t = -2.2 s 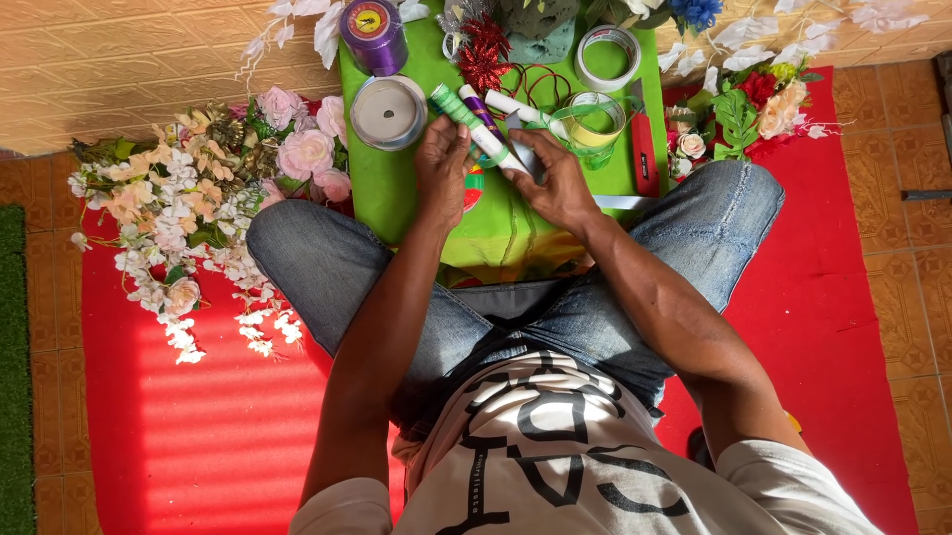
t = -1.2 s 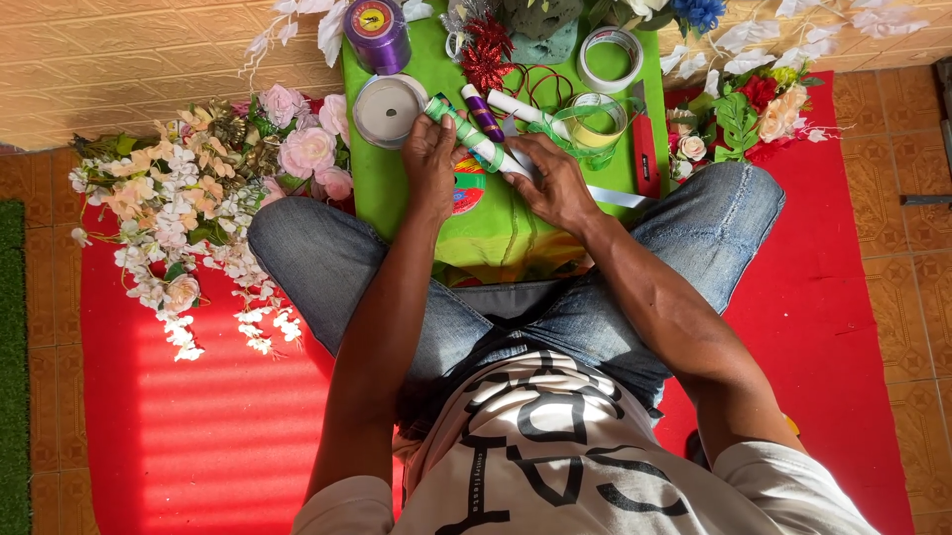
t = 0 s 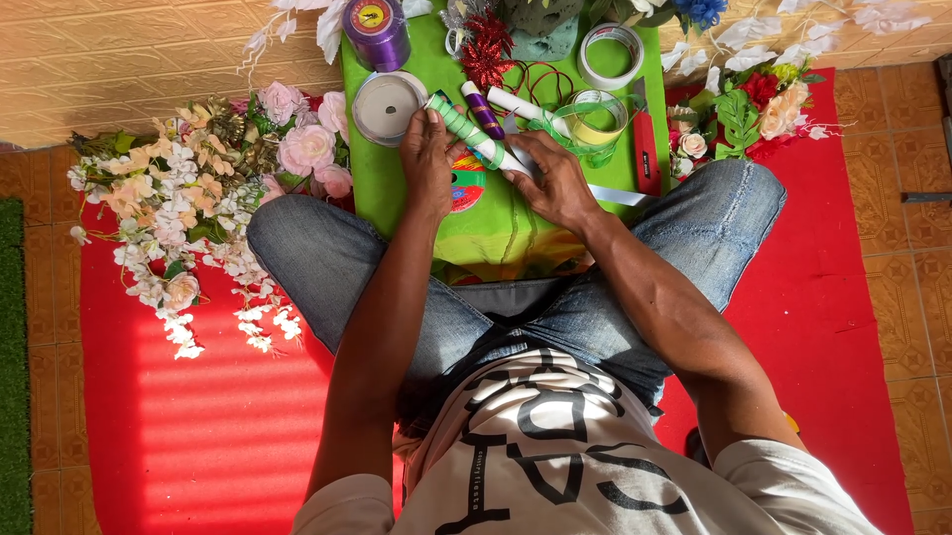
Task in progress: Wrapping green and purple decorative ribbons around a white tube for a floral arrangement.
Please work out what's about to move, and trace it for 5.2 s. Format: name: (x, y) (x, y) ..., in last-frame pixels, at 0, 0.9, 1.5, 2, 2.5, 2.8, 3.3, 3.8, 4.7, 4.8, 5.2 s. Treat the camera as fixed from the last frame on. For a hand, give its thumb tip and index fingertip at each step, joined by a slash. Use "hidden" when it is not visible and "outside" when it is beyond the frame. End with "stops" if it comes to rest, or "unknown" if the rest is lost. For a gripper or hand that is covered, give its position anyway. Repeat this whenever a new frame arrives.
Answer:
white tube wrapped with green ribbon: (482, 144) (494, 174) (489, 179) (501, 201) (503, 203) (503, 202) (499, 201) (487, 177) (447, 145) stops
pale blue-white satin ribbon strip: (527, 159) (503, 168) (502, 163) (513, 150) (512, 149) (511, 150) (512, 149) (515, 143) (521, 123) stops
left hand: (431, 112)/(440, 104) (455, 124)/(459, 116) (459, 128)/(462, 117) (491, 147)/(492, 128) (496, 146)/(496, 125) (497, 146)/(496, 124) (498, 146)/(497, 124) (470, 127)/(466, 107) (407, 104)/(399, 88) stops
right hand: (508, 172)/(503, 140) (513, 171)/(512, 167) (515, 167)/(515, 168) (521, 154)/(523, 151) (520, 153)/(524, 159) (519, 154)/(525, 161) (522, 152)/(527, 155) (515, 158)/(513, 148) (538, 138)/(537, 132) stops

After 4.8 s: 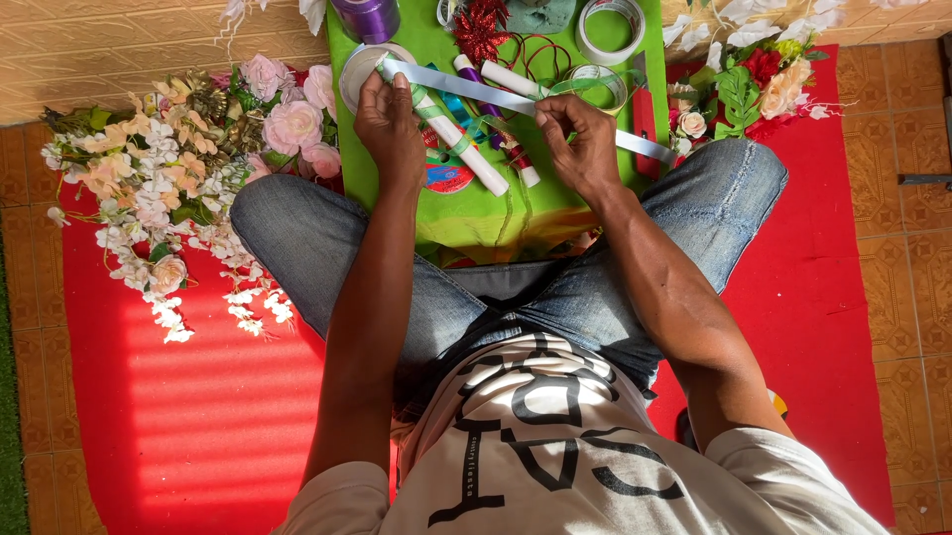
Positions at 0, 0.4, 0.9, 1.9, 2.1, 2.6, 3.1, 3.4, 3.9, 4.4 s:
white tube wrapped with green ribbon: (443, 125) (442, 125) (437, 122) (446, 128) (444, 135) (460, 157) (489, 187) stops
pale blue-white satin ribbon strip: (521, 103) (521, 102) (521, 96) (519, 120) (522, 120) (528, 137) (525, 166) (523, 164) (521, 157) (519, 149)
left hand: (401, 82)/(393, 65) (398, 82)/(388, 65) (382, 78)/(381, 67) (401, 79)/(398, 62) (408, 83)/(405, 64) (449, 103)/(447, 76) (500, 137)/(499, 113) (503, 140)/(503, 118) stops
right hand: (540, 119)/(538, 113) (541, 117)/(539, 114) (547, 113)/(545, 110) (545, 119)/(541, 114) (544, 119)/(542, 113) (539, 126)/(537, 119) (517, 138)/(520, 117) (512, 139)/(516, 115) (513, 138)/(516, 114) (521, 132)/(520, 112)

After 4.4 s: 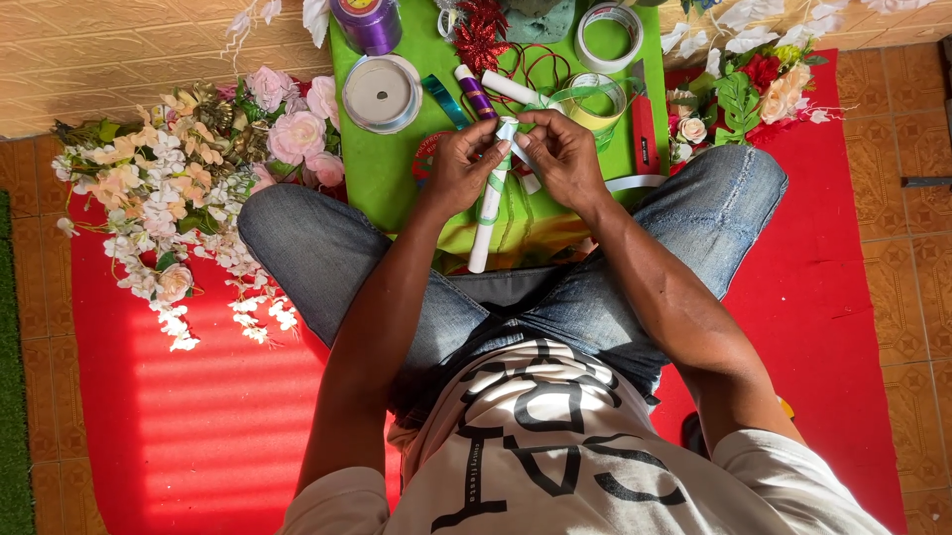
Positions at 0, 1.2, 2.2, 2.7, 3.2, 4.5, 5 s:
white tube wrapped with green ribbon: (491, 196) (490, 194) (501, 173) (509, 159) (501, 157) (462, 126) (467, 144)
pale blue-white satin ribbon strip: (521, 155) (519, 137) (625, 183) (529, 158) (530, 160) hidden (532, 113)
left hand: (506, 147)/(508, 125) (508, 147)/(509, 116) (482, 122)/(480, 100) (482, 125)/(487, 106) (503, 139)/(489, 124) (484, 103)/(455, 72) (474, 112)/(468, 95)
right hand: (522, 138)/(521, 118) (525, 127)/(521, 111) (502, 162)/(504, 155) (503, 166)/(505, 152) (505, 163)/(508, 152) (527, 119)/(531, 114) (518, 119)/(516, 111)

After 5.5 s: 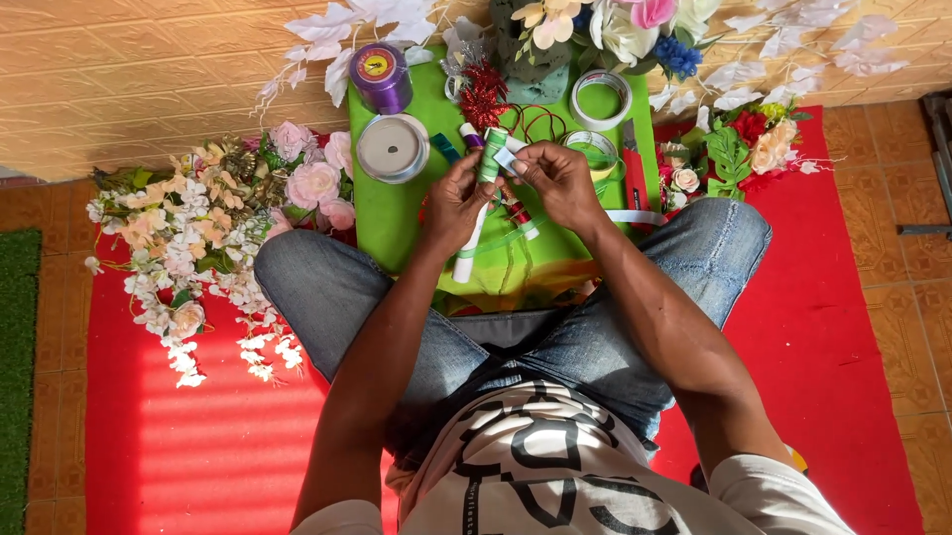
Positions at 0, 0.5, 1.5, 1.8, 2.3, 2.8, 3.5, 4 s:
white tube wrapped with green ribbon: (479, 205) (468, 190) (483, 174) (476, 169) (462, 141) (415, 110) (420, 132) (504, 154)
pale blue-white satin ribbon strip: (509, 160) (504, 180) (617, 230) (622, 223) (506, 192) hidden hidden (618, 210)
left hand: (496, 182)/(486, 152) (465, 163)/(456, 164) (481, 181)/(466, 169) (481, 182)/(464, 169) (465, 162)/(451, 140) (412, 106)/(392, 77) (428, 150)/(407, 125) (496, 189)/(488, 168)
right hand: (516, 166)/(513, 158) (516, 182)/(505, 180) (507, 200)/(511, 200) (511, 191)/(511, 195) (496, 202)/(497, 186) (509, 175)/(517, 187) (506, 209)/(510, 159) (500, 182)/(502, 174)

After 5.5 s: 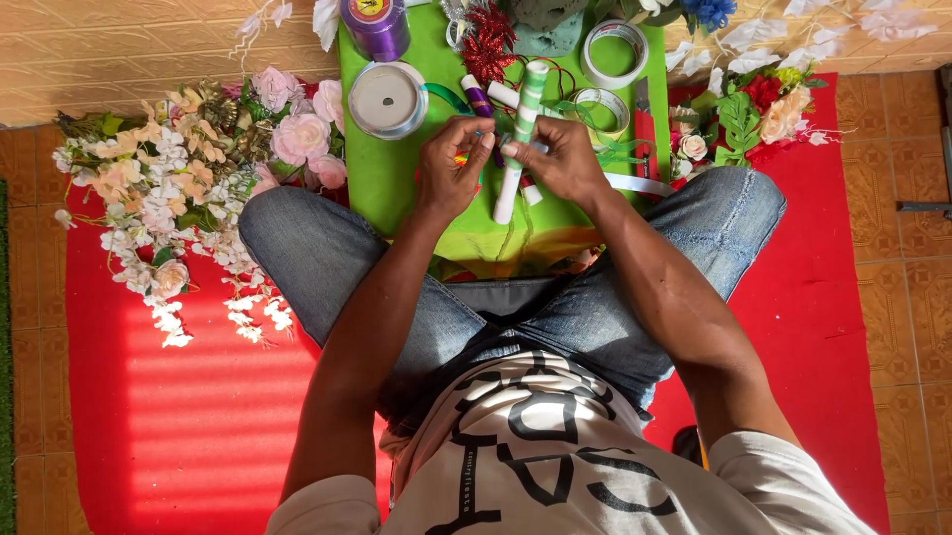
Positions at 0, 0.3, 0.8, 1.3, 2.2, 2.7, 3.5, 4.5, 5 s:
white tube wrapped with green ribbon: (519, 143) (508, 152) (500, 153) (488, 154) (490, 153) (489, 152) (486, 154) (485, 138) (483, 138)
pale blue-white satin ribbon strip: (632, 183) (624, 182) (617, 181) (609, 182) (605, 186) (604, 188) (600, 190) (613, 188) (514, 131)
left hand: (489, 135)/(493, 123) (509, 152)/(495, 120) (500, 143)/(492, 125) (489, 133)/(485, 110) (480, 126)/(478, 99) (483, 129)/(480, 107) (471, 116)/(472, 95) (494, 140)/(486, 116) (490, 138)/(482, 113)
right hand: (506, 146)/(518, 154) (492, 158)/(523, 167) (484, 166)/(510, 165) (481, 173)/(496, 163) (484, 184)/(490, 170) (487, 190)/(495, 177) (485, 187)/(495, 178) (500, 177)/(502, 177) (528, 136)/(517, 128)

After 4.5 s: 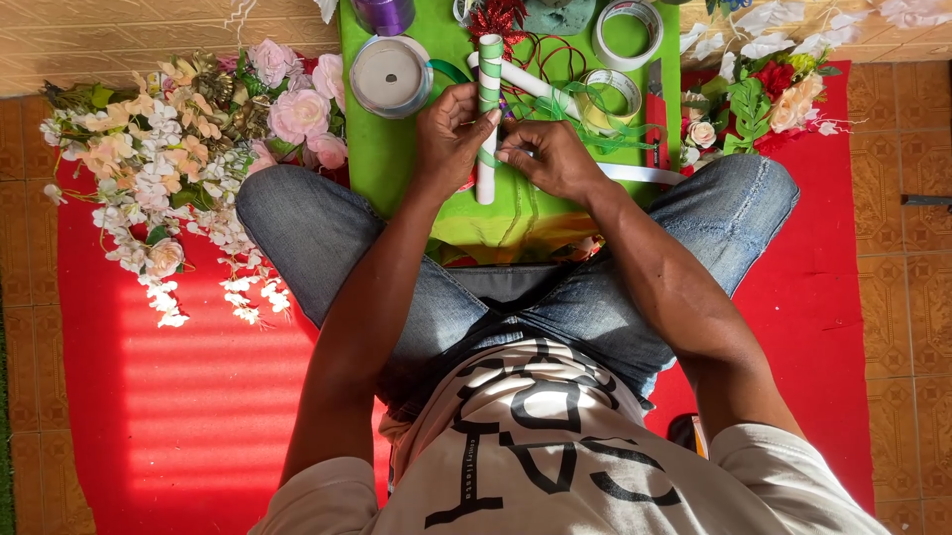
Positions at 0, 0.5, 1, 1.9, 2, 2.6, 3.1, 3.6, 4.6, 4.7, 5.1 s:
white tube wrapped with green ribbon: (488, 119) (486, 118) (516, 115) (487, 79) (486, 78) (495, 82) (512, 90) (531, 108) (506, 168) stops
pale blue-white satin ribbon strip: (620, 172) (518, 111) (633, 181) (548, 115) (547, 115) (566, 75) (575, 85) (578, 94) (530, 175) stops
left hand: (498, 121)/(490, 96) (493, 119)/(485, 92) (503, 122)/(497, 105) (471, 131)/(463, 98) (468, 131)/(462, 96) (474, 133)/(470, 94) (494, 134)/(488, 103) (515, 157)/(507, 126) (483, 111)/(494, 88) (486, 114)/(491, 92) (480, 113)/(486, 97)
right hand: (503, 160)/(505, 160) (533, 118)/(522, 108) (503, 131)/(517, 145) (549, 112)/(547, 119) (550, 112)/(549, 118) (568, 79)/(568, 66) (574, 62)/(574, 62) (579, 61)/(586, 69) (504, 136)/(517, 134) stops

